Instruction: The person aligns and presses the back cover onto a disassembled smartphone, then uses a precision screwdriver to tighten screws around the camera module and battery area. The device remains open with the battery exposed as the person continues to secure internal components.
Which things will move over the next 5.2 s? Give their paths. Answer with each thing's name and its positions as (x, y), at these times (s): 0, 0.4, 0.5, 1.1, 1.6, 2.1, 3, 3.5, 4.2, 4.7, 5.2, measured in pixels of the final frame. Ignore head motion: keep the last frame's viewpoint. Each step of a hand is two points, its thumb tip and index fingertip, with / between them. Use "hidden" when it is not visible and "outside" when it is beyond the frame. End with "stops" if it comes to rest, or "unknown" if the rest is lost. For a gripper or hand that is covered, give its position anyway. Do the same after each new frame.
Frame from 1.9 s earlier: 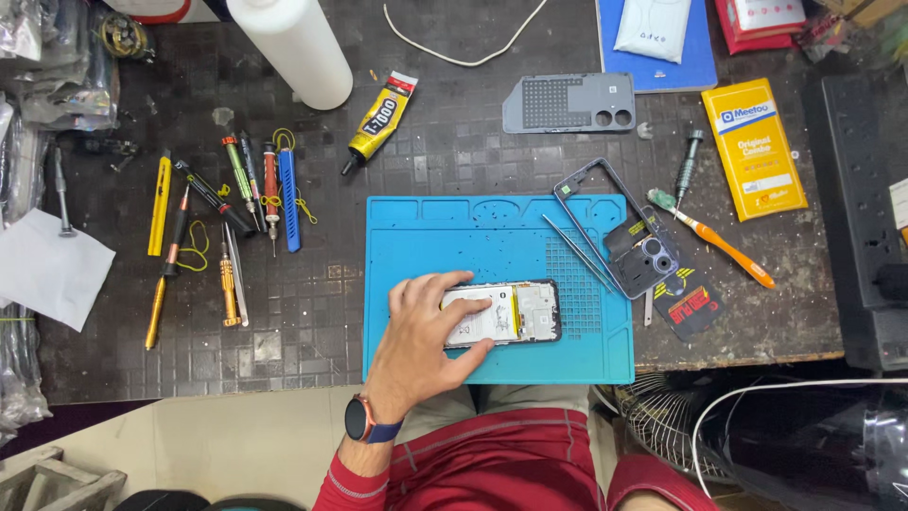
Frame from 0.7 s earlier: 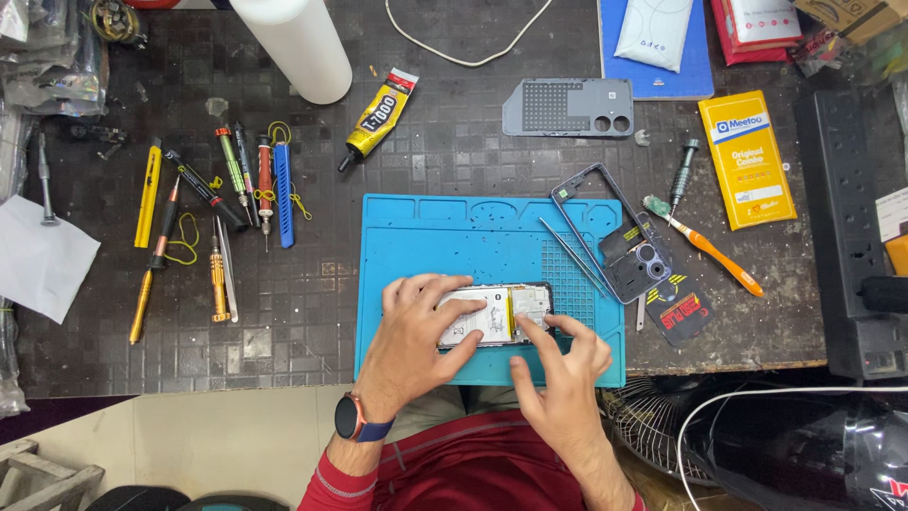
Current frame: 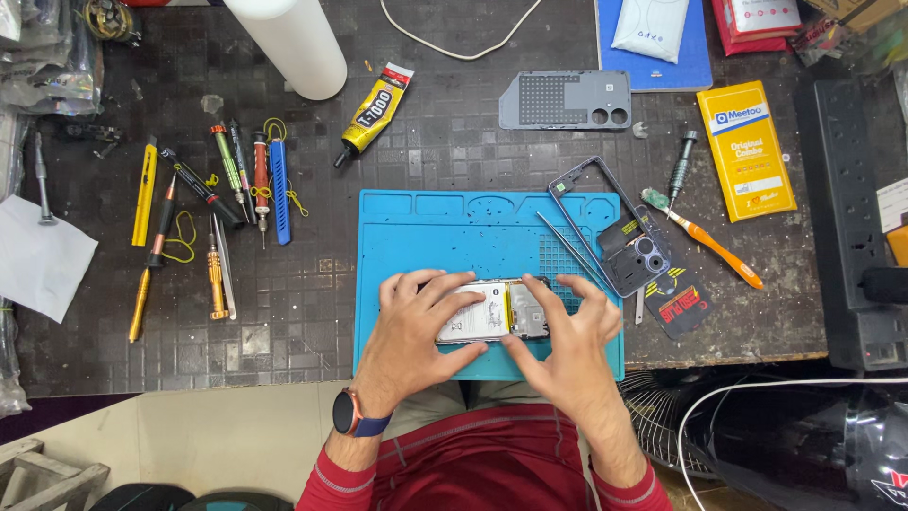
purple phone back frame with camera rings: (609, 227) (609, 227) (609, 227) (609, 227) (608, 226) (558, 266) (491, 307) stops
left hand: (482, 352)/(478, 298) (482, 351)/(478, 299) (482, 351)/(478, 299) (483, 348)/(478, 298) (484, 348)/(478, 298) (461, 351)/(431, 270) (463, 312)/(462, 262) (467, 316)/(466, 261) (481, 324)/(470, 261) (489, 333)/(476, 264) (478, 351)/(471, 267)
right hand: (507, 343)/(526, 283) (502, 349)/(509, 280) (502, 348)/(510, 281) (592, 290)/(648, 235) (609, 302)/(671, 238) (595, 329)/(634, 260) (540, 341)/(526, 275) (487, 332)/(503, 264) (488, 333)/(504, 264) (481, 337)/(498, 268) (480, 342)/(496, 266)

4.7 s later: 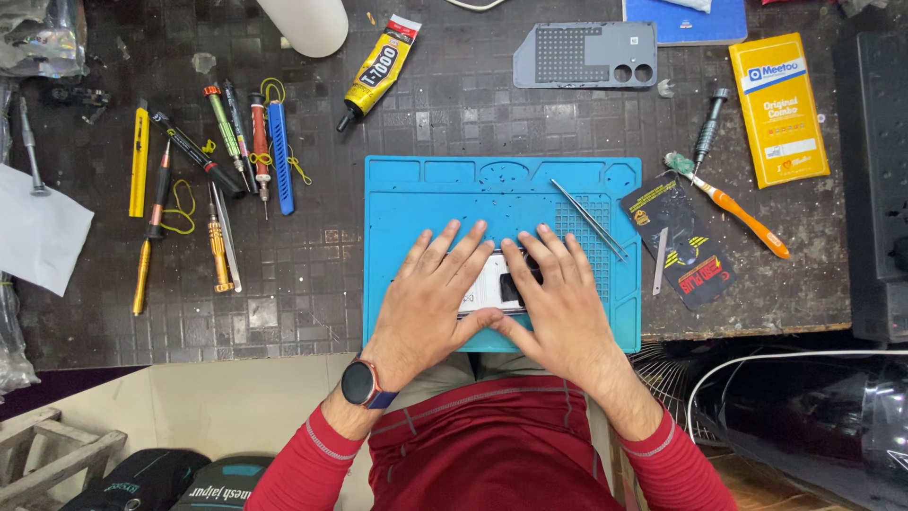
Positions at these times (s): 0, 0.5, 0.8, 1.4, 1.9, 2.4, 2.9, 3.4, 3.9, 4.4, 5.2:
opened smartphone with exposed white battery: (488, 284) (488, 284) (485, 286) (501, 257) (511, 252) (502, 259) (504, 302) (529, 290) (522, 297) (534, 293) (485, 284)
purple phone back frame with camera rings: (499, 285) (498, 285) (495, 288) (506, 267) (513, 263) (503, 271) (504, 314) (552, 325) (528, 293) (538, 293) (485, 285)
left hand: (500, 314)/(487, 241) (488, 331)/(481, 245) (483, 329)/(483, 251) (492, 287)/(490, 259) (500, 269)/(499, 256) (478, 284)/(467, 245) (492, 323)/(491, 293) (537, 332)/(536, 305) (509, 312)/(513, 281) (519, 307)/(531, 285) (456, 295)/(454, 265)
right hand: (491, 317)/(510, 246) (490, 322)/(508, 244) (503, 321)/(505, 253) (531, 275)/(535, 258) (530, 262)/(534, 256) (531, 265)/(533, 255) (509, 314)/(526, 282) (548, 313)/(559, 300) (550, 306)/(582, 264) (543, 299)/(546, 277) (518, 298)/(521, 277)

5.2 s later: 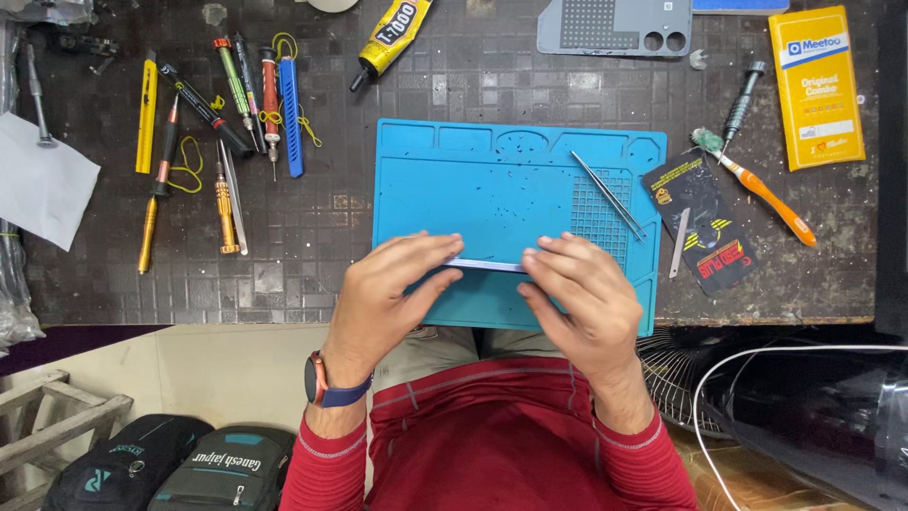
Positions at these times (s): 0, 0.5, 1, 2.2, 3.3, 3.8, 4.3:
opened smartphone with exposed white battery: (490, 264) (465, 265) (485, 262) (521, 269) (525, 275) (511, 271) (505, 277)
purple phone back frame with camera rings: (490, 265) (465, 265) (485, 267) (521, 271) (528, 278) (511, 271) (505, 284)
left hand: (459, 275)/(458, 244) (453, 276)/(453, 256) (465, 285)/(449, 237) (498, 287)/(497, 260) (520, 287)/(521, 270) (493, 288)/(485, 239) (464, 287)/(462, 269)
right hand: (522, 280)/(527, 259) (474, 276)/(475, 255) (501, 278)/(508, 259) (594, 286)/(605, 263) (537, 281)/(551, 270) (540, 276)/(554, 266) (536, 289)/(557, 279)

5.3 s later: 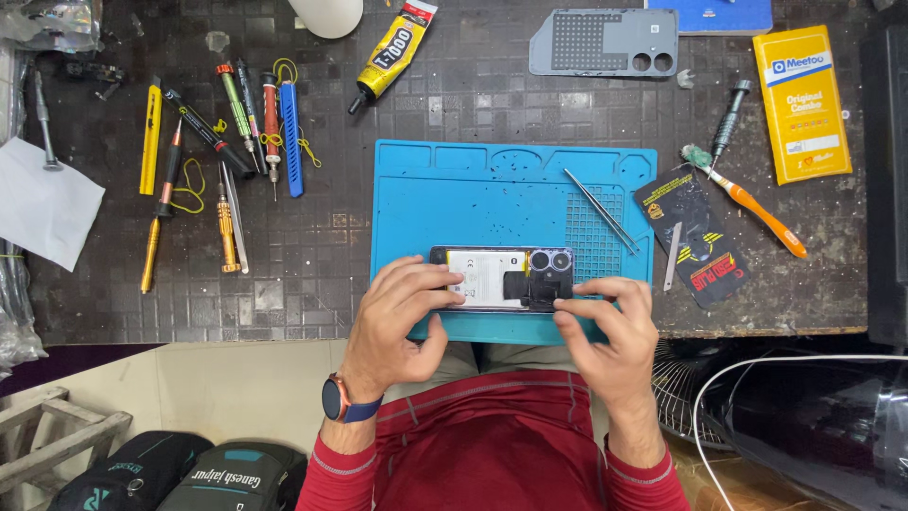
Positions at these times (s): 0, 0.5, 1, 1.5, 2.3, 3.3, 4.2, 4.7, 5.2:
opened smartphone with exposed white battery: (501, 278) (499, 281) (514, 291) (507, 290) (506, 292) (543, 268) (555, 269) stops
purple phone back frame with camera rings: (511, 281) (511, 284) (514, 281) (507, 284) (506, 286) (546, 268) hidden hidden hidden
left hand: (432, 315)/(454, 298) (487, 326)/(470, 243) (492, 316)/(489, 265) (494, 313)/(492, 270) (496, 310)/(493, 271) (536, 307)/(524, 286) (445, 264)/(472, 239) (445, 259)/(473, 237) (489, 264)/(475, 221)
right hand: (556, 312)/(564, 302) (554, 309)/(573, 279) (540, 319)/(558, 279) (530, 309)/(528, 282) (544, 301)/(530, 282) (543, 280)/(558, 218) (602, 259)/(529, 222) (602, 271)/(525, 225) (600, 275)/(526, 223)

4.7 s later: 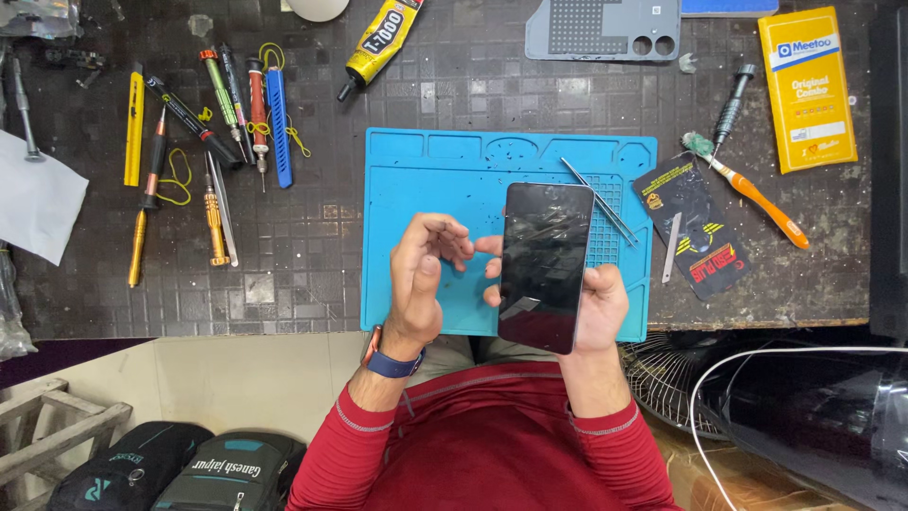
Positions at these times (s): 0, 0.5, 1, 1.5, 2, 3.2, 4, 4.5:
opened smartphone with exposed white battery: (545, 268) (541, 271) (544, 270) (544, 276) (549, 276) (537, 278) (535, 265) (563, 247)
left hand: (430, 259)/(460, 233) (477, 261)/(462, 217) (462, 253)/(458, 214) (457, 252)/(457, 213) (457, 250)/(458, 211) (457, 247)/(461, 212) (465, 241)/(458, 208) (448, 239)/(448, 205)
right hand: (593, 268)/(514, 219) (591, 272)/(516, 217) (593, 274)/(516, 217) (600, 260)/(505, 220) (611, 260)/(509, 227) (582, 253)/(510, 206) (580, 251)/(523, 202) (596, 250)/(557, 182)

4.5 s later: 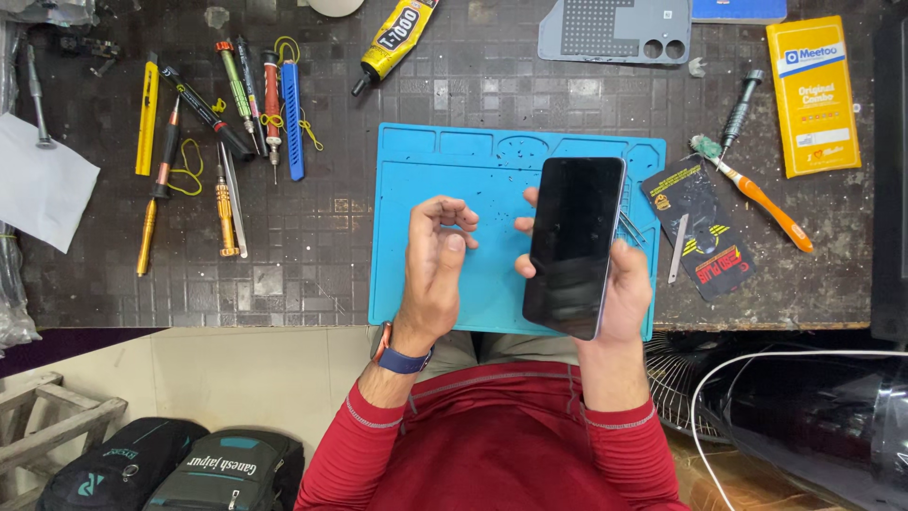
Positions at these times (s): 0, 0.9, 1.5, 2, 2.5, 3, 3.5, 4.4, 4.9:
opened smartphone with exposed white battery: (572, 247) (517, 255) (515, 267) (501, 269) (507, 275) (513, 268) stops
purple phone back frame with camera rings: hidden (507, 243) (506, 259) (496, 264) (500, 272) (503, 263) stops
dark grey precision screwdriver: (739, 109) (739, 109) (739, 109) (739, 109) (739, 109) (753, 89) (775, 64) (725, 105) (780, 74)
left hand: (458, 236)/(459, 204) (448, 225)/(452, 201) (439, 229)/(449, 214) (430, 240)/(432, 230) (435, 237)/(432, 242) (457, 88)/(460, 100) (454, 60)/(459, 76) (499, 347)/(467, 349) unknown
right hand: (606, 249)/(567, 183) (501, 296)/(513, 202) (516, 307)/(513, 219) (516, 311)/(510, 239) (663, 205)/(678, 182) (735, 91)/(772, 84) (772, 70)/(786, 72) (720, 99)/(725, 94) (771, 75)/(781, 59)

